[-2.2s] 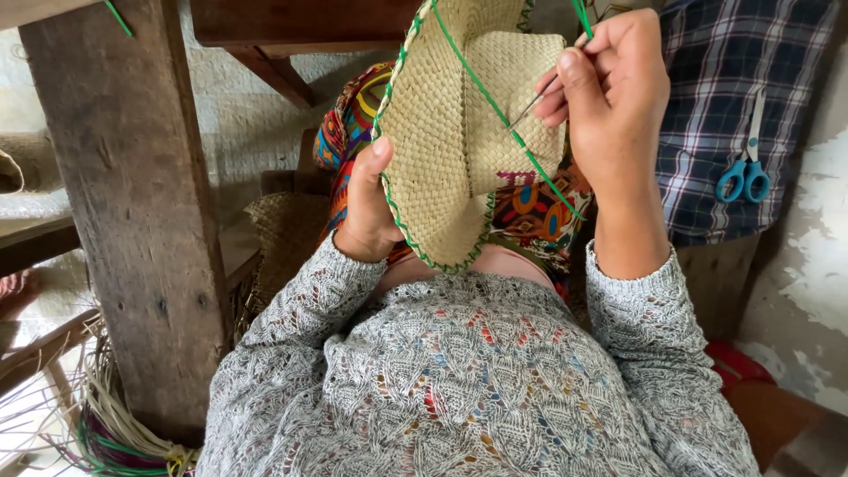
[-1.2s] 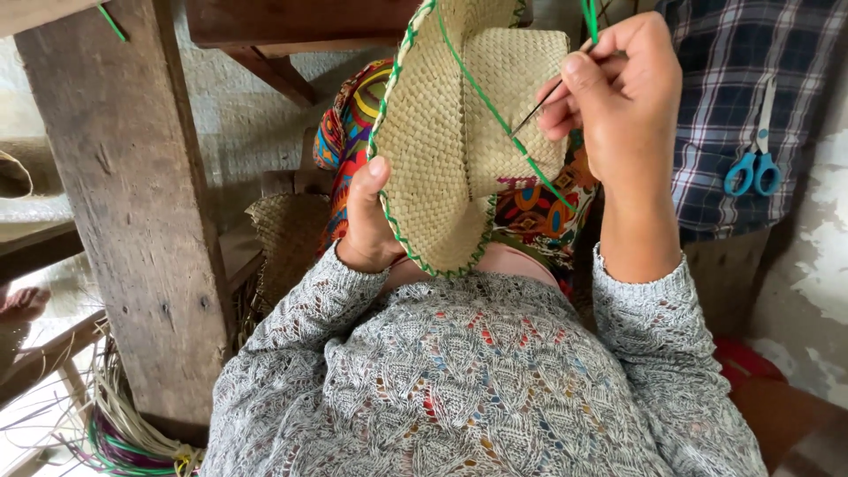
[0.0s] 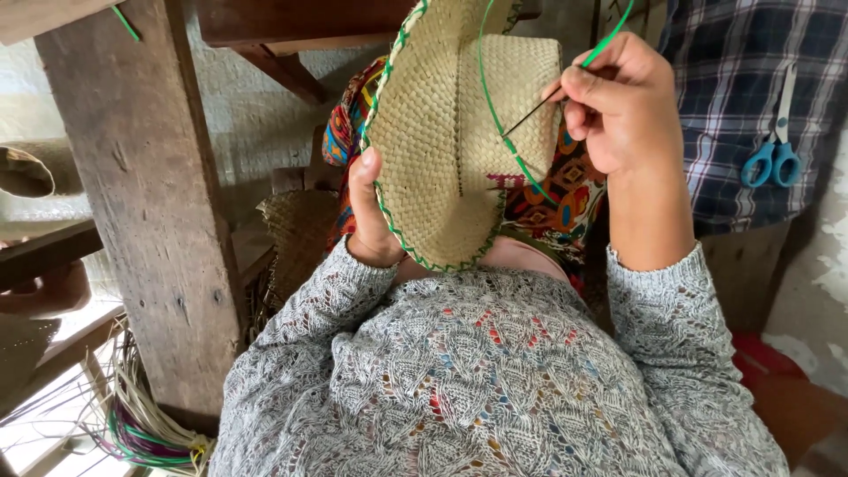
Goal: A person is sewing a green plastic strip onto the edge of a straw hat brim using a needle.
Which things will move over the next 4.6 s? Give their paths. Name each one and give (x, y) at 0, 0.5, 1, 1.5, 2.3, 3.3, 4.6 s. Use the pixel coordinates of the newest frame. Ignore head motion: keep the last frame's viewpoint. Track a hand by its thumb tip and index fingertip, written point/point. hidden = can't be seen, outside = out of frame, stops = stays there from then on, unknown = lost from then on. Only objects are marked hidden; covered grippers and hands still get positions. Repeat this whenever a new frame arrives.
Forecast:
long metal needle: (538, 107) (523, 113) (525, 111) (524, 112) (525, 112) (526, 110) (562, 105)
left hand: (370, 152)/(410, 119) (370, 142)/(412, 103) (377, 134)/(423, 103) (379, 135)/(427, 98) (379, 141)/(424, 113) (385, 143)/(427, 118) (376, 140)/(432, 101)
right hand: (564, 72)/(585, 78) (545, 77)/(569, 82) (549, 82)/(567, 88) (547, 74)/(575, 81) (549, 76)/(578, 78) (545, 74)/(569, 78) (578, 61)/(597, 66)

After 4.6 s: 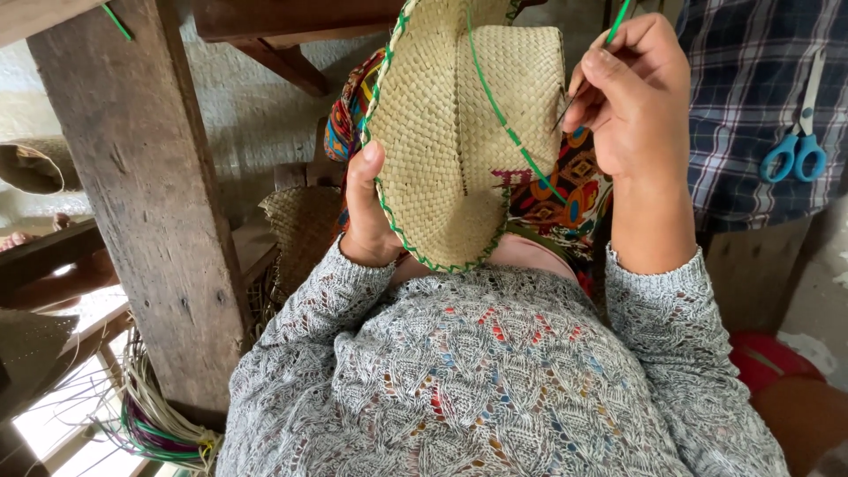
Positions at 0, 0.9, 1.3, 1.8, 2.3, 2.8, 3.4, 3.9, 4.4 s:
long metal needle: (570, 101) (553, 103) (550, 103) (545, 104) (549, 99) (548, 103) (546, 109) (543, 110) (541, 119)
left hand: (373, 142)/(432, 99) (375, 141)/(432, 97) (375, 149)/(416, 106) (375, 152)/(427, 114) (378, 150)/(431, 117) (379, 154)/(426, 119) (372, 156)/(419, 112) (368, 163)/(414, 120) (371, 168)/(425, 132)
right hand: (587, 54)/(607, 58) (579, 53)/(604, 61) (572, 60)/(601, 73) (582, 56)/(615, 67) (590, 50)/(620, 62) (573, 63)/(601, 72) (574, 69)/(595, 61) (572, 69)/(601, 74) (573, 76)/(592, 84)

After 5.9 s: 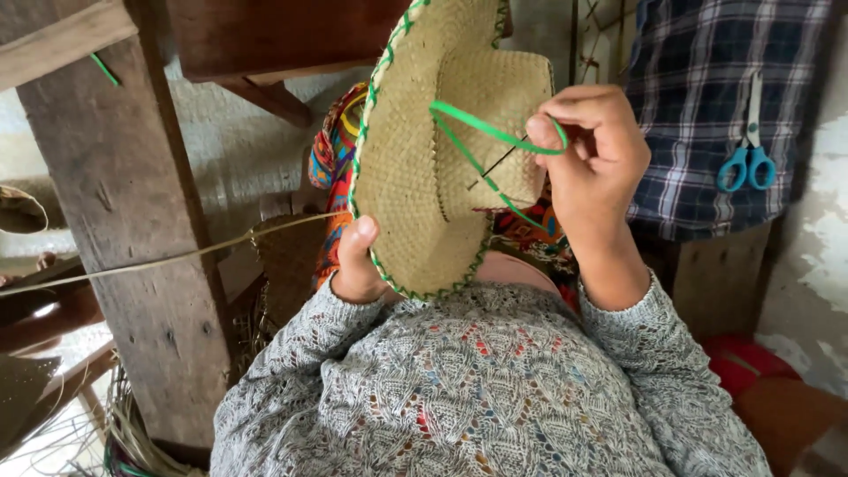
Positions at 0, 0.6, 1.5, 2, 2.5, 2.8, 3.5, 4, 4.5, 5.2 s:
woven straw hat: (440, 148) (465, 130) (352, 138) (462, 139) (396, 159) (389, 169) (366, 128) (384, 137) (375, 124) (395, 154)
long metal needle: (504, 158) (473, 181) (428, 214) (445, 182) (464, 147) (476, 124) hidden hidden hidden hidden
green plastic strip: (453, 114) (508, 117) (355, 209) (555, 132) (392, 116) (419, 125) (289, 86) (358, 121) (356, 95) (360, 138)
left hand: (369, 219)/(409, 160) (417, 256)/(394, 158) (331, 289)/(320, 207) (467, 318)/(421, 184) (359, 255)/(370, 181) (328, 218)/(367, 135) (333, 203)/(340, 163) (384, 276)/(397, 161) (389, 226)/(373, 145) (375, 238)/(384, 159)
right hand: (539, 114)/(553, 120) (595, 127)/(590, 138) (445, 214)/(441, 201) (568, 169)/(562, 140) (506, 183)/(504, 175) (449, 132)/(449, 112) (409, 126)/(422, 84) (431, 164)/(469, 87) (454, 108)/(461, 104) (462, 103)/(476, 121)

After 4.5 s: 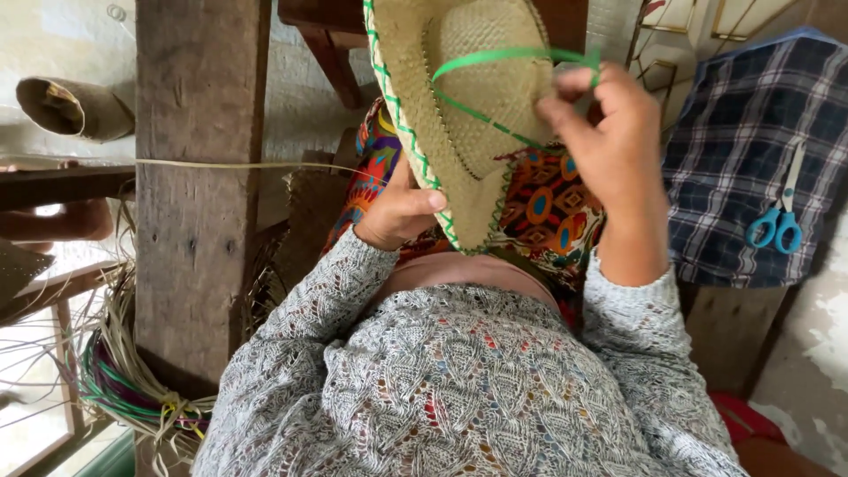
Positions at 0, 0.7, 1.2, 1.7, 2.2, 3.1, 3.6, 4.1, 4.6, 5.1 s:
woven straw hat: (460, 99) (480, 125) (489, 131) (491, 138) (499, 140) (504, 148) (503, 146) (503, 143) (505, 141) (503, 150)
long metal needle: hidden hidden (579, 79) (547, 136) (547, 124) (561, 121) (562, 114) (562, 115) (559, 118) hidden
green plastic strip: (457, 64) (460, 96) (464, 95) (482, 98) (484, 98) (478, 98) (481, 99) (476, 101) (477, 99) (488, 116)
left hand: (446, 197)/(448, 121) (440, 198)/(463, 131) (453, 206)/(478, 144) (462, 200)/(488, 146) (467, 207)/(497, 153) (458, 217)/(488, 158) (459, 214)/(486, 161) (457, 214)/(492, 159) (460, 212)/(494, 158) (468, 213)/(500, 152)
right hand: (543, 98)/(553, 95) (567, 85)/(575, 105) (577, 74)/(581, 88) (534, 112)/(550, 117) (546, 95)/(568, 91) (582, 77)/(603, 73) (581, 72)/(602, 72) (579, 71)/(606, 68) (567, 75)/(590, 73) (537, 144)/(562, 148)

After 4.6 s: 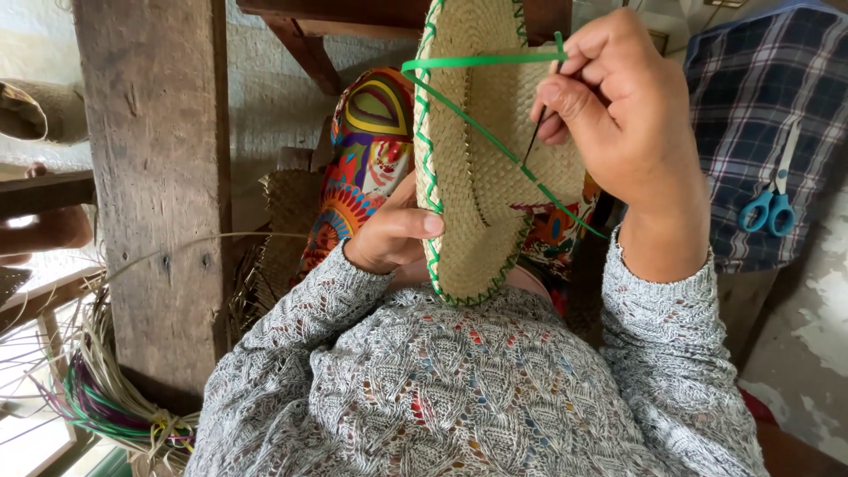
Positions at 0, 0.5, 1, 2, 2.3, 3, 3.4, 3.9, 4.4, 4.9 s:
long metal needle: (539, 122) hidden hidden hidden hidden (540, 126) (523, 142) (533, 150) (534, 151) (534, 133)
green plastic strip: (450, 105) (465, 118) (458, 68) (458, 88) (465, 95) (457, 91) (457, 91) (456, 95) (462, 95) (463, 96)
left hand: (440, 222)/(474, 159) (449, 223)/(481, 154) (439, 215)/(467, 155) (437, 214)/(465, 150) (438, 205)/(467, 147) (436, 202)/(462, 146) (433, 201)/(457, 144) (428, 196)/(456, 141) (433, 199)/(461, 145) (437, 205)/(462, 153)
right hand: (547, 75)/(571, 73) (519, 146)/(545, 151) (495, 114)/(512, 115) (517, 138)/(549, 133) (504, 115)/(513, 103) (535, 102)/(526, 129) (518, 133)/(525, 117) (528, 137)/(535, 125) (524, 142)/(532, 132) (525, 117)/(537, 112)

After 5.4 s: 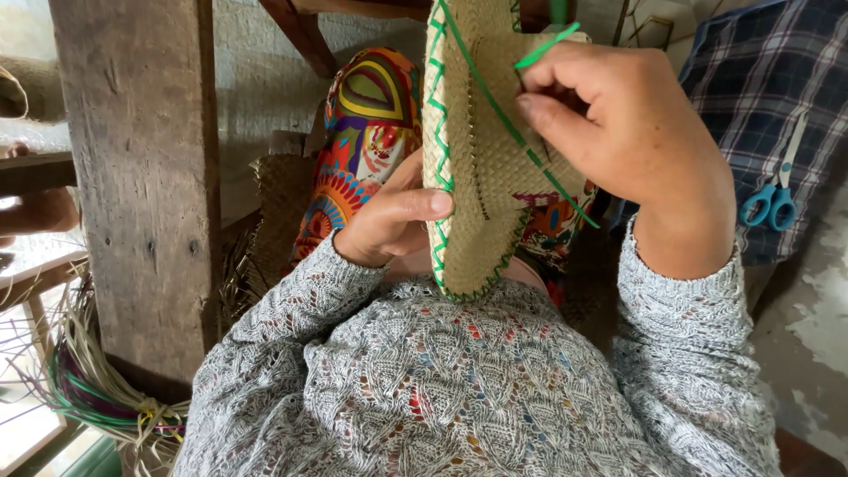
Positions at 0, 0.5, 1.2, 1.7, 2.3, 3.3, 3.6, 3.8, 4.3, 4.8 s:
long metal needle: (541, 138) hidden hidden hidden (568, 115) (577, 141) (579, 135) (576, 137) (576, 135) (582, 129)
left hand: (451, 201)/(481, 137) (459, 208)/(491, 141) (459, 210)/(493, 152) (452, 206)/(479, 151) (449, 205)/(477, 145) (441, 209)/(472, 150) (443, 208)/(470, 143) (443, 208)/(474, 148) (446, 200)/(469, 145) (450, 193)/(474, 140)
right hand: (525, 102)/(531, 105) (511, 110)/(532, 118) (484, 97)/(482, 98) (507, 89)/(527, 85) (570, 87)/(601, 82) (590, 113)/(617, 114) (597, 108)/(641, 107) (597, 110)/(625, 106) (603, 108)/(617, 117) (612, 105)/(626, 113)

